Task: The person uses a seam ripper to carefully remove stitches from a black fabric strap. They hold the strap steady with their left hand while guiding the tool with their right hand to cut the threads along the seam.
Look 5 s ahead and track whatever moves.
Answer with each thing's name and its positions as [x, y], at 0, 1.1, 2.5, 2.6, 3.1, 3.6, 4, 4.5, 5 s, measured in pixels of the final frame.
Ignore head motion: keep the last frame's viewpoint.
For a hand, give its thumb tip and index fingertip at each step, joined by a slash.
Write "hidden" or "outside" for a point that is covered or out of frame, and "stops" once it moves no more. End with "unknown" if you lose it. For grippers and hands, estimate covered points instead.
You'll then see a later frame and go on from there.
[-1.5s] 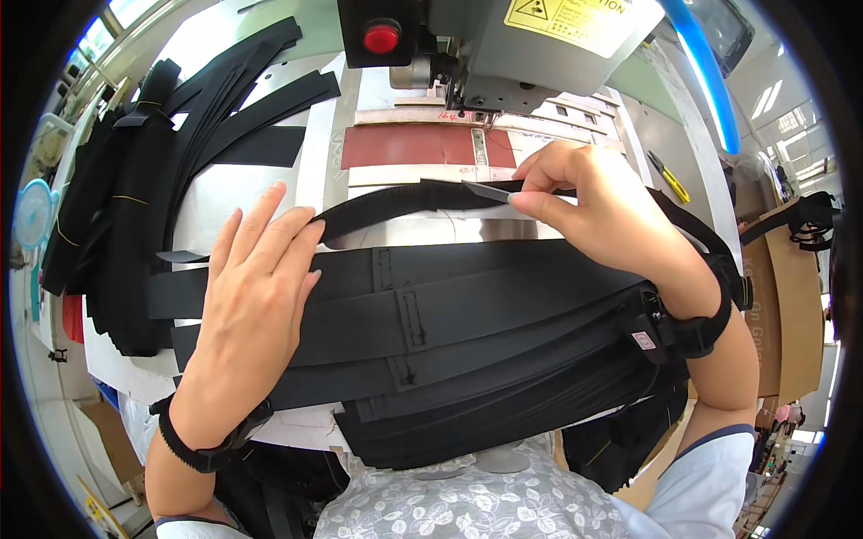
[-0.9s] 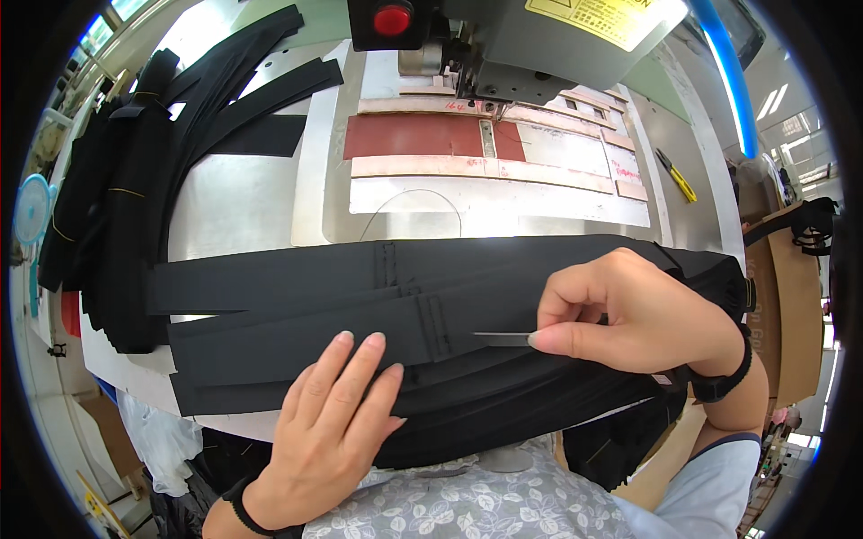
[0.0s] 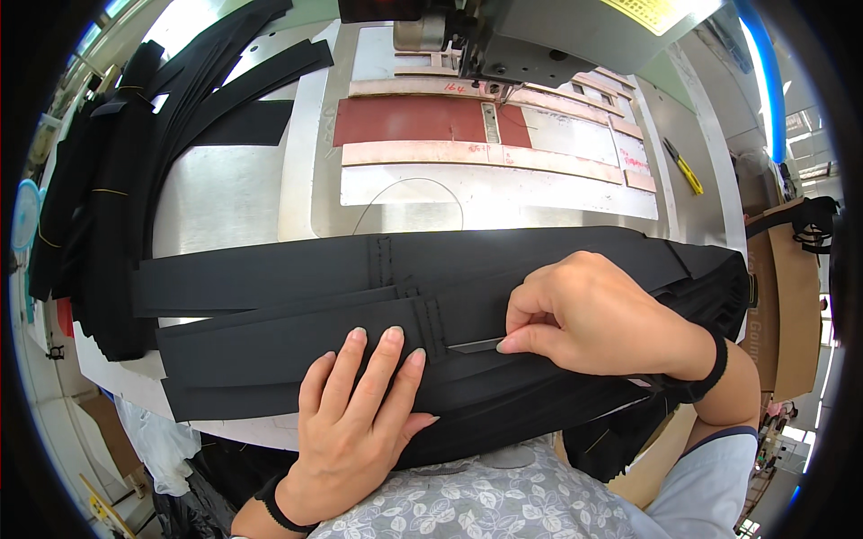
thin metal blade: [479, 345] [466, 339] [466, 338] [455, 337] [469, 318] [460, 315] [461, 313] [460, 307] [434, 312]
right hand: [515, 341]/[525, 335] [498, 336]/[515, 331] [498, 336]/[515, 331] [489, 335]/[508, 328] [508, 321]/[525, 320] [494, 319]/[509, 313] [494, 317]/[511, 313] [497, 313]/[512, 308] [477, 310]/[494, 308]

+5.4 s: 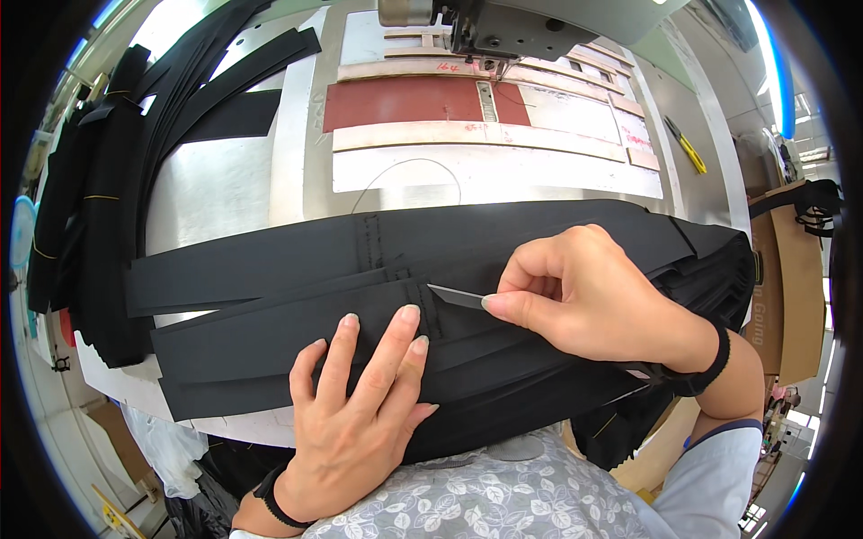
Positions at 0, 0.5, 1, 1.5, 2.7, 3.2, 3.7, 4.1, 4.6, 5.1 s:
thin metal blade: [460, 298] [460, 294] [440, 290] [454, 296] [450, 293] [447, 287] [450, 296] [461, 303] [440, 308] [460, 314]
right hand: [500, 304]/[516, 308] [501, 300]/[516, 304] [482, 296]/[498, 297] [491, 304]/[511, 308] [490, 295]/[507, 296] [487, 293]/[503, 293] [489, 300]/[505, 297] [497, 304]/[514, 299] [486, 306]/[499, 298] [501, 311]/[514, 307]

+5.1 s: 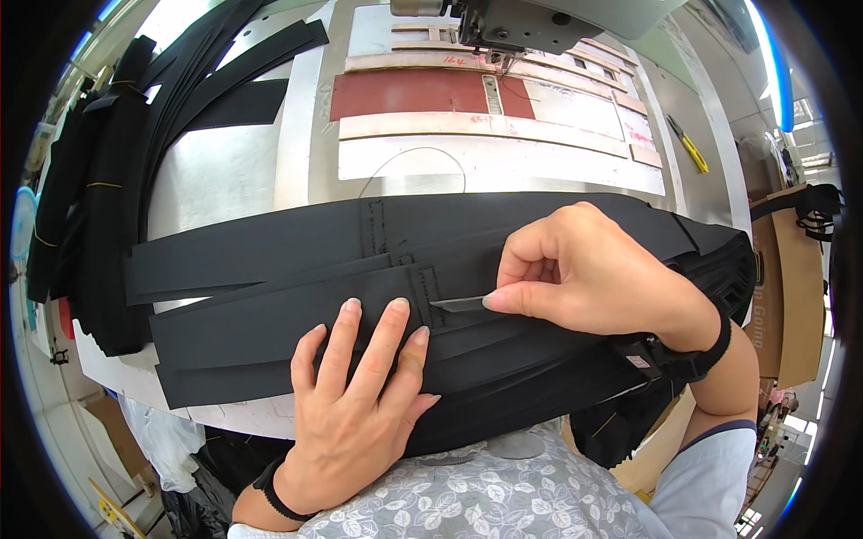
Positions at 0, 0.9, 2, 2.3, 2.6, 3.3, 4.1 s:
thin metal blade: [462, 305] [461, 313] [460, 320] [472, 322] [475, 324] [471, 326] [464, 322]
right hand: [504, 302]/[517, 298] [501, 308]/[515, 304] [500, 312]/[515, 305] [513, 316]/[529, 308] [517, 316]/[531, 312] [515, 316]/[528, 314] [504, 307]/[514, 301]

